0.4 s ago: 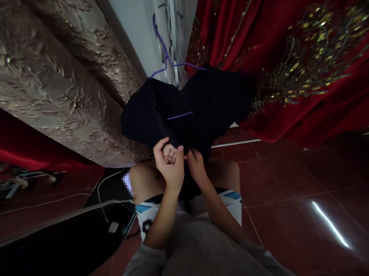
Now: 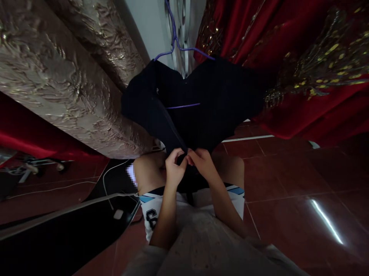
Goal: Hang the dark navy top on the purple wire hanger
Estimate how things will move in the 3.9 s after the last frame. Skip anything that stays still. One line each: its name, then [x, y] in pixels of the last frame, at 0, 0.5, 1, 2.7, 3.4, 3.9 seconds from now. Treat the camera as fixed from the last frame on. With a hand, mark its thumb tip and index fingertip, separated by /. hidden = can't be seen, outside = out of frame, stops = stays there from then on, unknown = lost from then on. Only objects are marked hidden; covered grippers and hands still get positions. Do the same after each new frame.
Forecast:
dark navy top: [189, 115] [190, 114] [184, 114] [194, 121] [191, 153] [185, 137]
left hand: [187, 156]/[186, 154] [187, 154]/[190, 154] [196, 143]/[195, 143] [151, 118]/[155, 118] [184, 135]/[192, 131] [165, 148]/[162, 151]
right hand: [187, 149]/[188, 161] [189, 151]/[191, 158] [191, 73]/[189, 89] [184, 144]/[185, 151] [186, 134]/[188, 133] [201, 101]/[200, 102]

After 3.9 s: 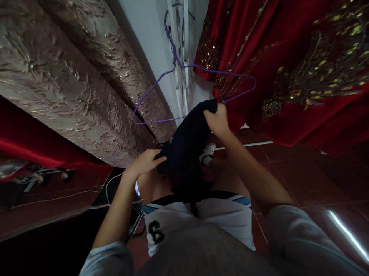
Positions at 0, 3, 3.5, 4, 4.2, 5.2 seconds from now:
dark navy top: [187, 146] [184, 197] [187, 122] [189, 131] [191, 129] [196, 121]
purple wire hanger: [178, 66] [207, 141] [206, 36] [195, 63] stops
left hand: [167, 157]/[165, 160] [223, 124]/[232, 120] [149, 133]/[152, 123] [171, 152]/[167, 141] [171, 155]/[160, 147] [194, 161]/[195, 160]

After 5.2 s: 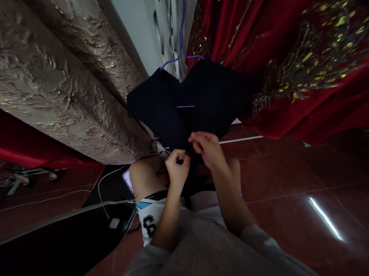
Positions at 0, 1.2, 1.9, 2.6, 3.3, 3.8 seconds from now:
dark navy top: [187, 115] [189, 117] [186, 158] [181, 140] [171, 139] [179, 141]
left hand: [186, 156]/[187, 155] [151, 125]/[151, 129] [184, 146]/[187, 144] [141, 134]/[136, 139] [122, 115]/[116, 124] [133, 115]/[131, 121]
right hand: [191, 131]/[189, 140] [180, 133]/[183, 141] [188, 134]/[182, 136] [204, 103]/[215, 110] [194, 112]/[203, 119] [203, 111]/[211, 117]

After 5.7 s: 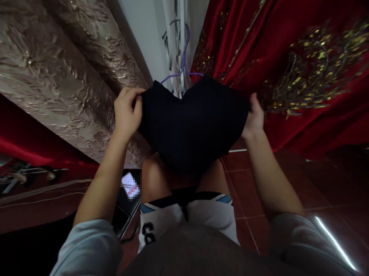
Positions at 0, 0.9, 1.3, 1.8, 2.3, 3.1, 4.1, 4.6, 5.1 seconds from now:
dark navy top: [190, 126] [171, 171] [162, 160] [185, 123] [185, 124] [188, 122] [181, 120] [195, 121] [197, 125]
purple wire hanger: [184, 72] [156, 135] [136, 123] [173, 72] stops
left hand: [145, 96]/[148, 94] [154, 163]/[162, 159] [123, 143]/[121, 132] [171, 147]/[170, 125] [183, 159]/[175, 149] [186, 167]/[185, 161] [154, 99]/[152, 98] [132, 125]/[136, 127] [168, 134]/[167, 138]
right hand: [254, 92]/[226, 108] [198, 145]/[197, 134] [205, 122]/[203, 124] [243, 85]/[236, 87] [198, 154]/[200, 157] [187, 163]/[187, 170] [180, 122]/[185, 131] [186, 149]/[189, 156] [187, 156]/[186, 157]

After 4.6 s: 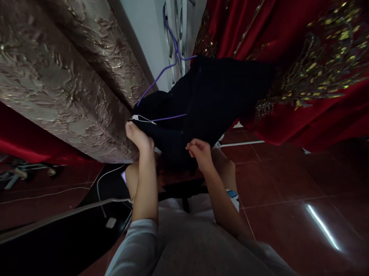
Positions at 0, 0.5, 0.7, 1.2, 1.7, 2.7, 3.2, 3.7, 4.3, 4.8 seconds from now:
dark navy top: [196, 115] [198, 119] [202, 141] [186, 151] [175, 134] [185, 129] [192, 129] [189, 123] [194, 166] [182, 185]
purple wire hanger: [178, 59] [178, 59] [178, 59] [178, 59] [178, 59] [178, 59] [178, 59] [178, 59] [156, 108] [177, 124]
left hand: [130, 120]/[134, 122] [167, 129]/[167, 133] [180, 133]/[181, 136] [177, 160]/[174, 162] [129, 126]/[126, 134] [148, 93]/[151, 90] [144, 76]/[143, 74] [136, 69]/[140, 84] [181, 102]/[180, 111] [197, 121]/[199, 119]
right hand: [187, 144]/[190, 151] [188, 152]/[187, 152] [179, 158]/[185, 144] [184, 121]/[184, 126] [200, 103]/[208, 110] [236, 96]/[244, 75] unknown

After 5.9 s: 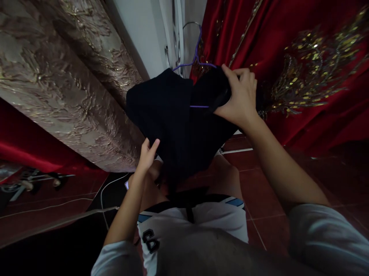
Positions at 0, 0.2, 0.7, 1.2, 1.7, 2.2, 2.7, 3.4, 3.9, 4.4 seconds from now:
dark navy top: [184, 123] [185, 123] [179, 131] [185, 132] [190, 125] [190, 124] [184, 123] [187, 123] [194, 117] [199, 148]
purple wire hanger: [195, 62] [196, 61] [182, 75] [188, 81] stops
left hand: [158, 138]/[158, 134] [157, 141]/[156, 136] [161, 148]/[155, 144] [165, 161]/[157, 155] [193, 168]/[195, 169] [190, 167]/[192, 165] [196, 154]/[197, 152] [146, 98]/[146, 102] [127, 119]/[130, 119] [182, 137]/[186, 138]
right hand: [211, 106]/[224, 67] [212, 106]/[228, 64] [211, 118]/[212, 79] [195, 152]/[198, 154] [192, 160]/[195, 170] [192, 164]/[193, 170] [194, 86]/[190, 106] [185, 130]/[190, 138] [181, 141]/[184, 149] [195, 150]/[196, 157]

